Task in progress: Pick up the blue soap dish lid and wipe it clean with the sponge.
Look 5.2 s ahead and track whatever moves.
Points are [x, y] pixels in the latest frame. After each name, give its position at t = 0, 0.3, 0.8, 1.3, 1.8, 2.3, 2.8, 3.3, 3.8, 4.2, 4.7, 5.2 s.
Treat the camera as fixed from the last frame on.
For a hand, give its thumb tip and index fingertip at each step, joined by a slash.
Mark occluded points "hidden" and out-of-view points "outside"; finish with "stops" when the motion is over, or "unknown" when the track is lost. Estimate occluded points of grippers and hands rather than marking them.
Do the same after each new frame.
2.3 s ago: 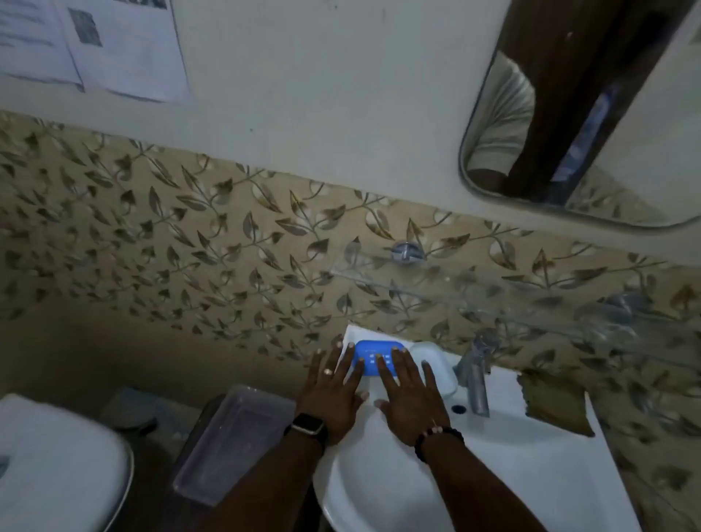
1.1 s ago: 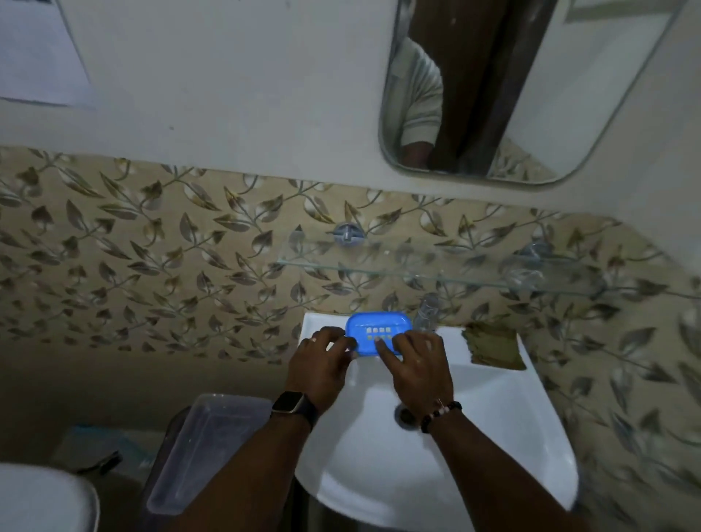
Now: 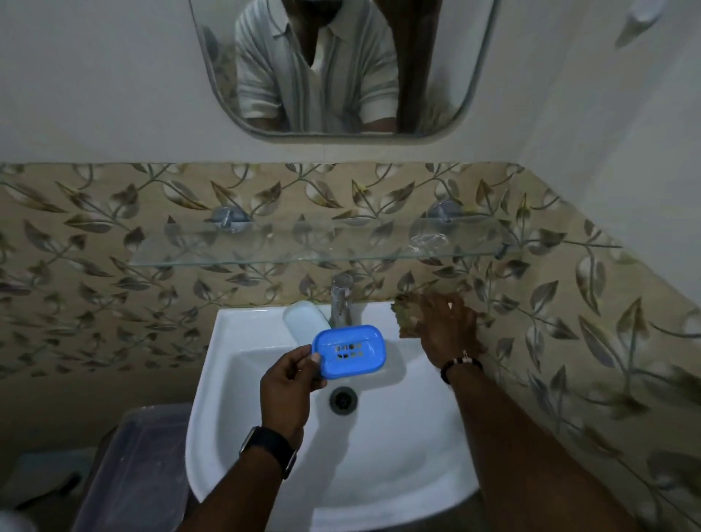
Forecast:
blue perforated soap dish lid: [349, 351] [344, 350] [343, 345] [327, 375] [300, 382] [303, 351] [305, 350] [308, 358] [297, 373] [309, 374] [273, 394] [289, 416]
olive green sponge pad: [410, 315] [410, 314] [423, 318] [329, 344] [299, 347] [295, 361] [293, 358] [285, 383] [301, 382] [299, 401] [296, 406] [300, 373]
left hand: [315, 358]/[315, 351] [310, 357]/[311, 350] [309, 354]/[311, 345] [311, 363]/[313, 352] [287, 368]/[289, 354] [280, 369]/[282, 357] [279, 367]/[283, 355] [271, 373]/[273, 359] [262, 372]/[252, 351] [269, 384]/[280, 363] [254, 384]/[269, 377] [269, 374]/[282, 384]
right hand: [429, 334]/[424, 307] [415, 334]/[421, 318] [435, 330]/[434, 334] [339, 366]/[315, 346] [306, 375]/[287, 360] [302, 398]/[275, 385] [307, 385]/[297, 374] [294, 399]/[284, 401] [310, 394]/[309, 392] [324, 420]/[288, 396] [318, 407]/[298, 384] [315, 387]/[295, 359]

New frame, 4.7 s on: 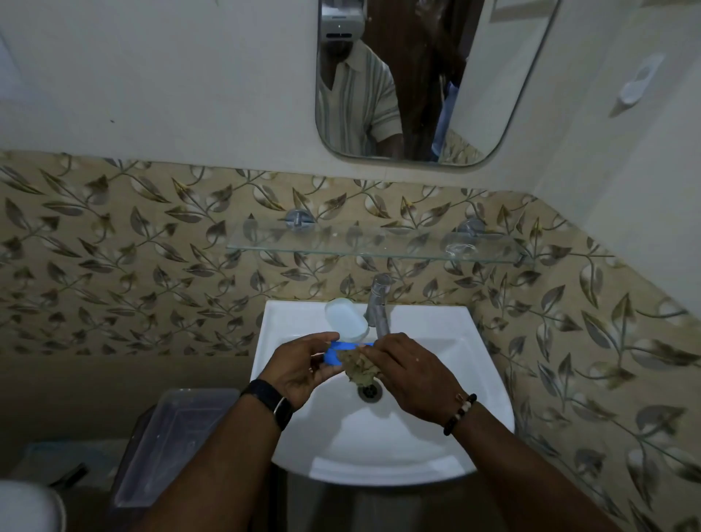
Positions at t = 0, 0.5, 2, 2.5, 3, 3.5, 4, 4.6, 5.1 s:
blue perforated soap dish lid: [345, 352] [371, 359] [393, 319] [394, 308] [385, 320] [375, 303] [380, 309] [387, 302] [377, 297]
olive green sponge pad: [359, 366] [374, 332] [431, 323] [393, 295] [400, 305] [403, 296] [398, 290] [373, 295] [433, 299]
left hand: [327, 346]/[340, 340] [357, 327]/[358, 341] [362, 322]/[373, 322] [367, 317]/[378, 317] [364, 319]/[375, 321] [344, 304]/[357, 309] [356, 305]/[368, 312] [356, 306]/[370, 307] [345, 299]/[357, 303]
right hand: [381, 366]/[365, 346] [390, 340]/[374, 319] [421, 320]/[427, 309] [390, 336]/[384, 301] [402, 315]/[393, 299] [412, 326]/[401, 300] [404, 328]/[394, 297] [380, 329]/[366, 304] [437, 310]/[429, 291]

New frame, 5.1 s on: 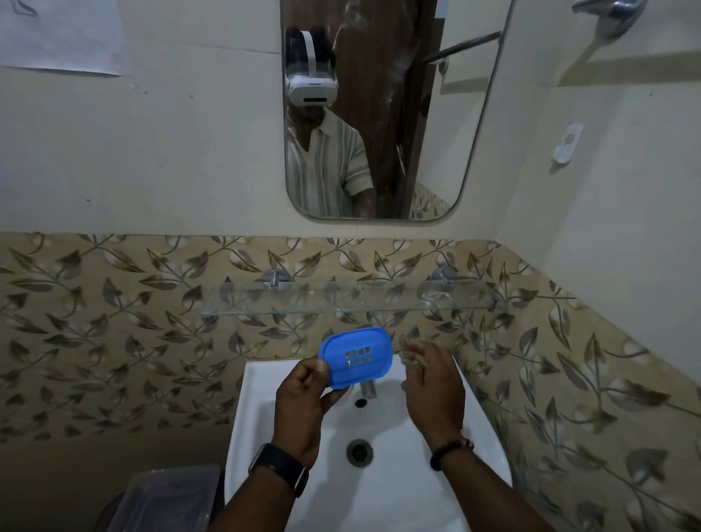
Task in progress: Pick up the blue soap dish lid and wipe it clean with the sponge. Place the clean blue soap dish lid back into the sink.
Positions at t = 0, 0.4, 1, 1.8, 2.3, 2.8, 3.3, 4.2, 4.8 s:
blue perforated soap dish lid: [356, 356] [378, 377] [367, 366] [339, 380] [348, 382] [350, 366] [345, 366] [265, 395] [274, 378]
olive green sponge pad: [411, 355] [414, 399] [398, 405] [419, 407] [429, 380] [429, 366] [440, 375] stops
left hand: [323, 361]/[336, 364] [352, 386]/[358, 377] [338, 368]/[337, 352] [306, 392]/[309, 375] [318, 386]/[322, 371] [326, 370]/[327, 357] [318, 376]/[316, 361] [233, 405]/[231, 395] [264, 390]/[243, 378]
right hand: [417, 364]/[408, 346] [408, 347]/[394, 361] [392, 364]/[397, 356] [418, 410]/[415, 394] [436, 365]/[435, 364] [432, 381]/[429, 373] [400, 333]/[395, 335] [293, 402]/[293, 402] [303, 397]/[298, 391]

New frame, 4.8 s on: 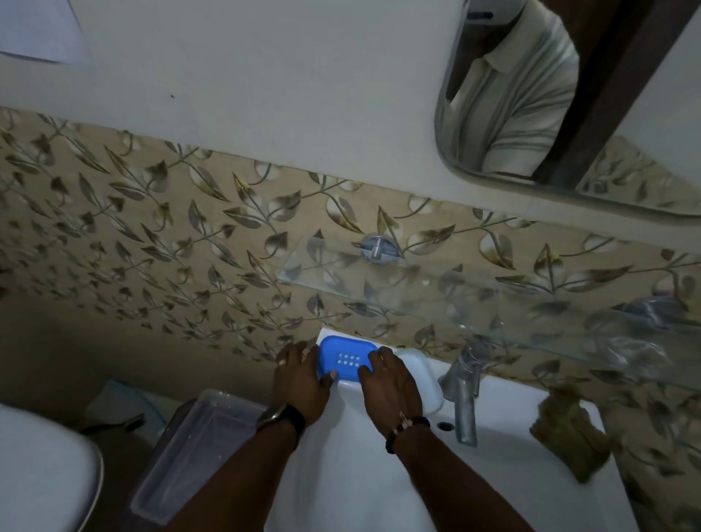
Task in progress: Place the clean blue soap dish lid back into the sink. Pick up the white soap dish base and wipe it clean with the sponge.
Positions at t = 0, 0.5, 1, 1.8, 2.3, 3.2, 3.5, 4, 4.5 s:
white soap dish base: [421, 378] [421, 378] [408, 380] [420, 399] [442, 430] [484, 440] [493, 428] [474, 428] [482, 410]
olive green sponge pad: [572, 434] [572, 434] [572, 434] [572, 434] [572, 434] [559, 424] [608, 420] [467, 388] [459, 388]
left hand: [333, 372]/[314, 348] [355, 392]/[350, 348] [368, 387]/[365, 389] [422, 401]/[409, 382] [449, 422]/[426, 409] [431, 425]/[439, 431] [443, 413]/[449, 417] [452, 418]/[465, 425] [439, 400]/[456, 410]
right hand: [376, 399]/[372, 391] [386, 393]/[393, 386] [406, 428]/[402, 422] [400, 439]/[394, 433] [433, 464]/[421, 459] [587, 455]/[572, 442] [633, 444]/[636, 431] [485, 435]/[477, 413] [487, 438]/[456, 411]

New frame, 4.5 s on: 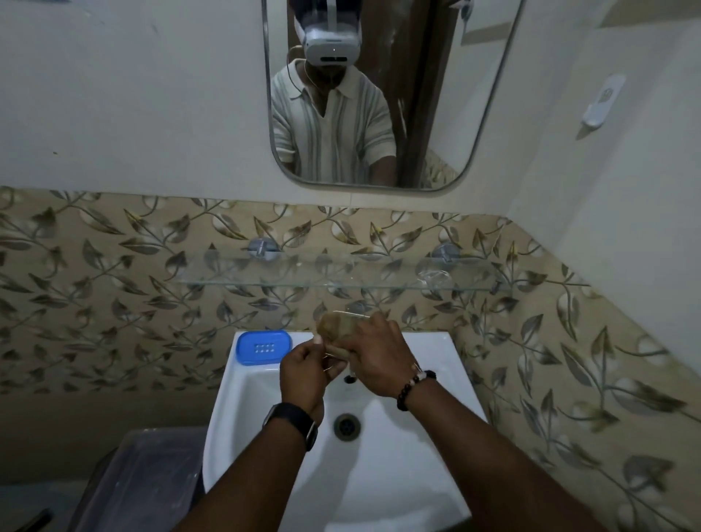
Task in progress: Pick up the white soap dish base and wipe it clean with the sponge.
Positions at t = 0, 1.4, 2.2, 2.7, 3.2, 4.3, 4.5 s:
white soap dish base: [345, 332] [348, 363] [346, 356] [359, 323] [360, 358] [356, 360] [378, 352]
olive green sponge pad: [334, 328] [373, 336] [352, 332] [384, 350] [388, 332] [348, 329] [397, 321]
left hand: [319, 338]/[334, 343] [323, 342]/[315, 362] [330, 330]/[335, 354] [325, 336]/[349, 330] [332, 326]/[344, 339] [351, 345]/[359, 354] [360, 339]/[356, 356]
right hand: [347, 346]/[329, 339] [365, 345]/[371, 341] [366, 342]/[354, 329] [382, 325]/[378, 320] [374, 338]/[371, 319] [366, 349]/[345, 327] [401, 321]/[389, 315]

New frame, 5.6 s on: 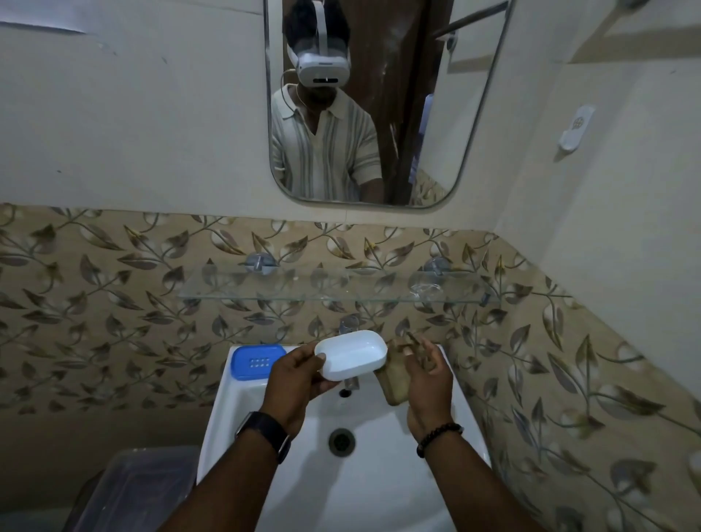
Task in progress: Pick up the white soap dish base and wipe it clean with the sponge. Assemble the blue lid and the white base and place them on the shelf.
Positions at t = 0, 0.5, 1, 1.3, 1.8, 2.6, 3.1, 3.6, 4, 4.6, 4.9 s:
blue perforated soap dish lid: [259, 362] [259, 362] [259, 362] [259, 362] [259, 362] [259, 362] [259, 362] [259, 362] [258, 371] [289, 377] [302, 376]
white soap dish base: [350, 354] [344, 362] [342, 369] [351, 365] [376, 356] [297, 355] [280, 366] [200, 397] [189, 396] [258, 368] [271, 369]
olive green sponge pad: [395, 371] [426, 370] [418, 363] stops
left hand: [322, 356]/[327, 346] [314, 364]/[318, 347] [312, 369]/[311, 352] [321, 365]/[322, 348] [345, 356]/[350, 339] [272, 364]/[271, 349] [256, 373]/[257, 363] [165, 417]/[170, 406] [154, 414]/[158, 402] [243, 376]/[245, 358] [268, 374]/[273, 353]
right hand: [404, 353]/[412, 337] [429, 353]/[426, 353] [425, 382]/[423, 354] [422, 367]/[416, 366] [438, 334]/[431, 328] [329, 366]/[314, 365] [307, 385]/[294, 381] [272, 393]/[263, 359] [285, 383]/[270, 372] [311, 355]/[295, 348] [321, 350]/[308, 344]

